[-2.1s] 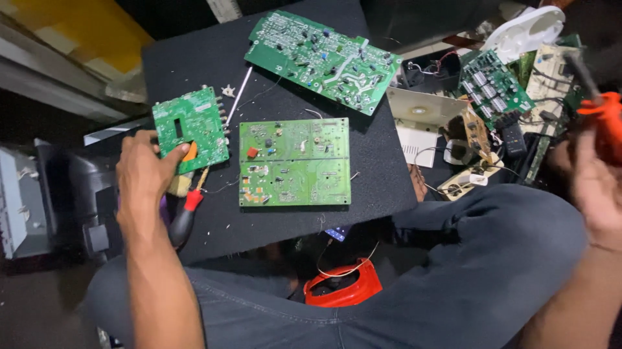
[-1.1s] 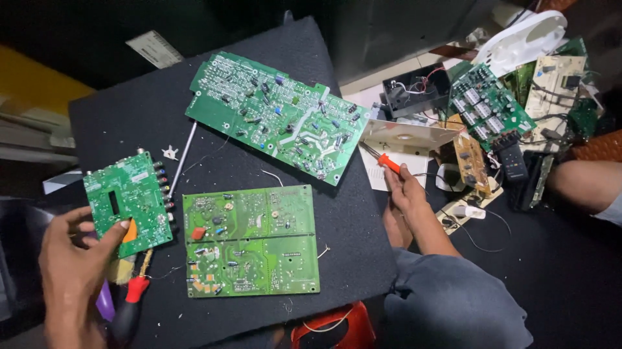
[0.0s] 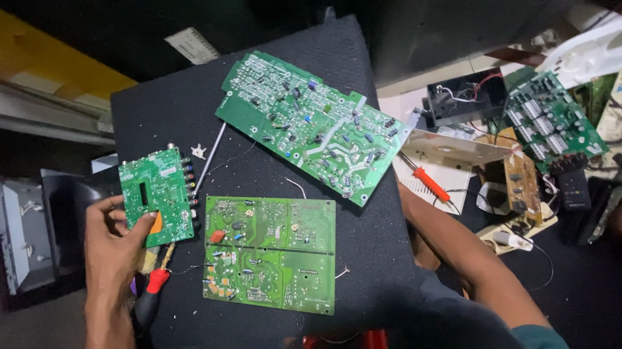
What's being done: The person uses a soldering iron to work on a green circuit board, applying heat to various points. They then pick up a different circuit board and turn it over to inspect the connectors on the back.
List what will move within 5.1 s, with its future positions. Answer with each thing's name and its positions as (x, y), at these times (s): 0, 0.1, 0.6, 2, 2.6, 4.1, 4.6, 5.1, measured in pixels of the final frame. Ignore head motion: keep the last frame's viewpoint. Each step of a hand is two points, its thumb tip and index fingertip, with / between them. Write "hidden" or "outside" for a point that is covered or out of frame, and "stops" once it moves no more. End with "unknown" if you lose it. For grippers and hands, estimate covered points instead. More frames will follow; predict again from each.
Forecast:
narrow green circuit board with blue VGA port: hidden hidden hidden hidden hidden (182, 310) (210, 267) (196, 307)
left hand: (151, 214)/(121, 200) (150, 214)/(121, 200) (149, 212)/(121, 198) (145, 212)/(116, 198) (140, 221)/(106, 207) (102, 327)/(196, 248) (169, 310)/(183, 256) outside/(174, 295)
right hand: (364, 165)/(366, 164) (361, 174)/(364, 171) (381, 214)/(385, 213) (424, 179)/(419, 176) (417, 171)/(417, 164) (217, 307)/(208, 305) (274, 266)/(255, 212) (253, 301)/(254, 299)

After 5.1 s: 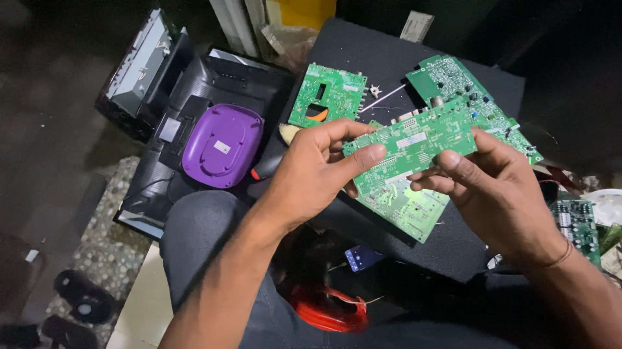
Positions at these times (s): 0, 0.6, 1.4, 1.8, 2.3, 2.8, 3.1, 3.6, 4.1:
narrow green circuit board with blue VGA port: (410, 145) (410, 151) (425, 166) (432, 167) (428, 167) (421, 175) (421, 173) (424, 158) (424, 152)
left hand: (382, 151)/(382, 135) (386, 157)/(384, 139) (408, 166)/(412, 180) (414, 168)/(423, 193) (413, 166)/(419, 196) (410, 183)/(422, 210) (406, 184)/(418, 208) (401, 152)/(412, 159) (401, 149)/(402, 166)
right hand: (446, 163)/(445, 163) (450, 163)/(444, 166) (457, 154)/(454, 168) (461, 159)/(460, 175) (451, 165)/(452, 172) (454, 167)/(459, 182) (480, 150)/(473, 173) (491, 137)/(455, 151) (455, 140)/(444, 146)

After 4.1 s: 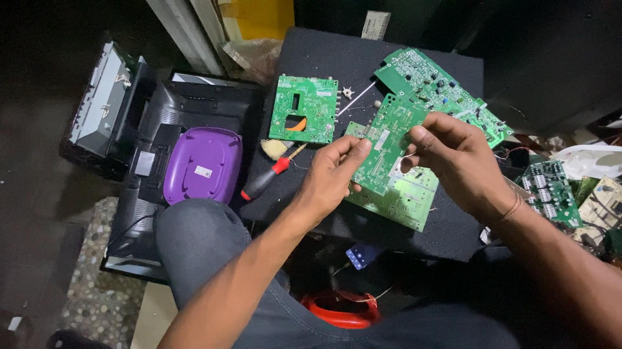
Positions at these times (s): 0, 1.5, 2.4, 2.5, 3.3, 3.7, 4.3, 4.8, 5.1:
narrow green circuit board with blue VGA port: (388, 143) (380, 119) (390, 119) (390, 118) (395, 120) (397, 121) (397, 122) (404, 125) (402, 125)
left hand: (365, 145)/(370, 160) (364, 123)/(364, 107) (350, 115)/(355, 100) (350, 115)/(357, 100) (353, 114)/(360, 105) (353, 116)/(361, 108) (351, 117)/(361, 111) (356, 123)/(365, 115) (354, 123)/(364, 115)
right hand: (413, 128)/(405, 135) (416, 116)/(409, 131) (432, 106)/(394, 123) (432, 106)/(398, 123) (437, 103)/(401, 132) (440, 101)/(401, 132) (443, 102)/(405, 132) (447, 104)/(405, 135) (446, 105)/(414, 141)

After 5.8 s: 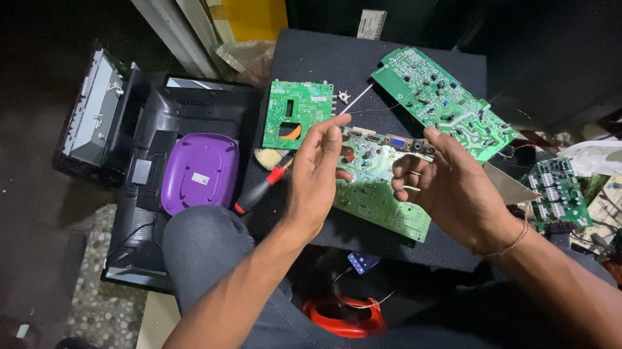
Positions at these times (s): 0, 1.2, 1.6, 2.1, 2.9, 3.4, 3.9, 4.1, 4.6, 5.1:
narrow green circuit board with blue VGA port: (388, 142) (387, 154) (386, 156) (385, 153) (385, 156) (382, 148) (375, 148) (374, 150) (375, 150) (381, 151)
left hand: (334, 133)/(350, 120) (339, 133)/(330, 166) (340, 135)/(330, 169) (347, 141)/(342, 153) (349, 141)/(341, 148) (354, 145)/(342, 129) (359, 147)/(343, 126) (363, 151)/(342, 126) (364, 151)/(342, 132) (364, 150)/(339, 145)
right hand: (427, 132)/(426, 144) (428, 130)/(402, 189) (426, 131)/(410, 190) (430, 131)/(405, 153) (429, 131)/(393, 165) (425, 135)/(390, 190) (416, 139)/(388, 190) (413, 140)/(389, 179) (414, 137)/(393, 179) (421, 134)/(395, 171)

